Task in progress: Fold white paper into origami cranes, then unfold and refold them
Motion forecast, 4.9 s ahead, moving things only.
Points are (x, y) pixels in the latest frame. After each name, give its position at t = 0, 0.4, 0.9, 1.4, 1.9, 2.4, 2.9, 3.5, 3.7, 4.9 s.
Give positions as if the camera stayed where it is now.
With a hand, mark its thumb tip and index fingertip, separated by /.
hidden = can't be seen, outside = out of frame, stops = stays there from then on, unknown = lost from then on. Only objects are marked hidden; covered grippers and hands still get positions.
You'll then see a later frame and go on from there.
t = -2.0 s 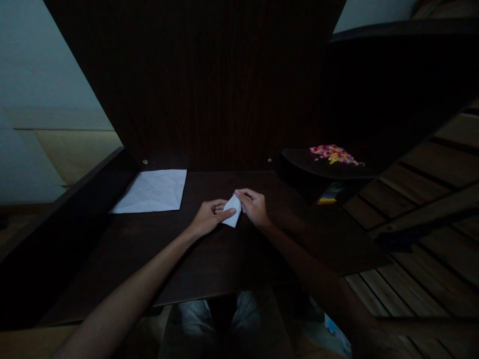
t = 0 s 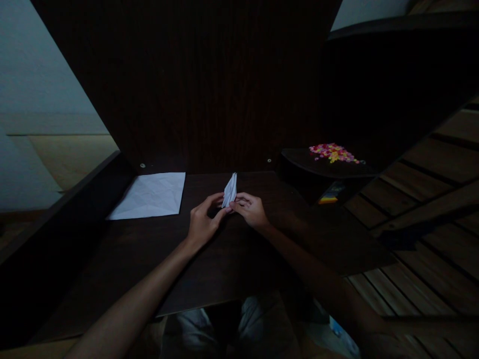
folded white origami paper: (230, 192) (228, 192) (227, 192) (224, 193) (225, 197) (226, 202) (226, 209) (228, 216) stops
left hand: (230, 209)/(225, 195) (223, 203)/(218, 190) (226, 204)/(221, 196) (227, 205)/(220, 199) (226, 203)/(222, 203) (225, 203)/(224, 192) (226, 203)/(226, 194) (228, 208)/(227, 198) (231, 212)/(228, 198) (233, 210)/(229, 211)

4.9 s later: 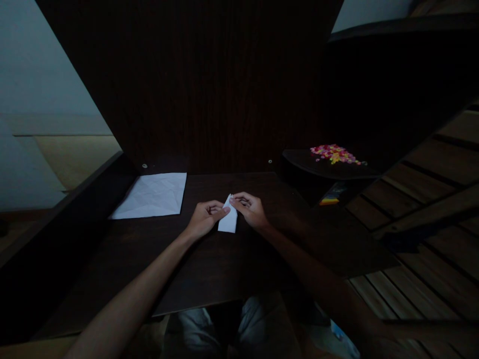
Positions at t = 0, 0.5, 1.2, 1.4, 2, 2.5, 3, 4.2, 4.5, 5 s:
folded white origami paper: (229, 214) (226, 211) (222, 198) (225, 193) (225, 190) (226, 191) (226, 194) (224, 196) (222, 192) (225, 196)
left hand: (233, 211)/(229, 211) (226, 202)/(224, 204) (223, 198)/(218, 194) (229, 206)/(223, 196) (224, 203)/(216, 194) (226, 205)/(218, 195) (219, 201)/(222, 199) (224, 203)/(224, 201) (229, 207)/(228, 197) (223, 201)/(221, 191)
right hand: (229, 202)/(231, 201) (227, 206)/(224, 206) (227, 206)/(230, 204) (230, 202)/(234, 201) (231, 200)/(232, 188) (232, 200)/(231, 191) (236, 199)/(231, 201) (228, 208)/(228, 199) (229, 208)/(223, 199) (231, 202)/(237, 186)

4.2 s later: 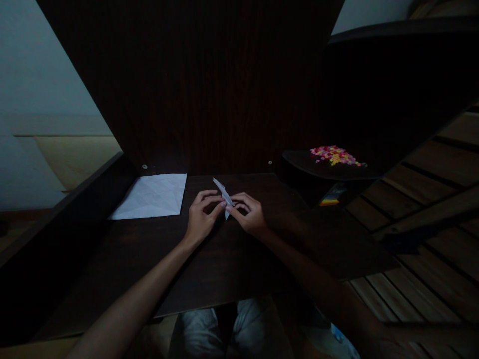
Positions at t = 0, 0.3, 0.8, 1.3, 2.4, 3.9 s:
left hand: (224, 204)/(224, 201) (229, 208)/(228, 198) (223, 202)/(221, 191) (226, 204)/(221, 190) (223, 205)/(224, 202) (226, 205)/(215, 194)
right hand: (228, 208)/(228, 200) (230, 209)/(223, 200) (231, 203)/(237, 187) (230, 205)/(231, 195) (231, 204)/(230, 201) (230, 203)/(233, 204)

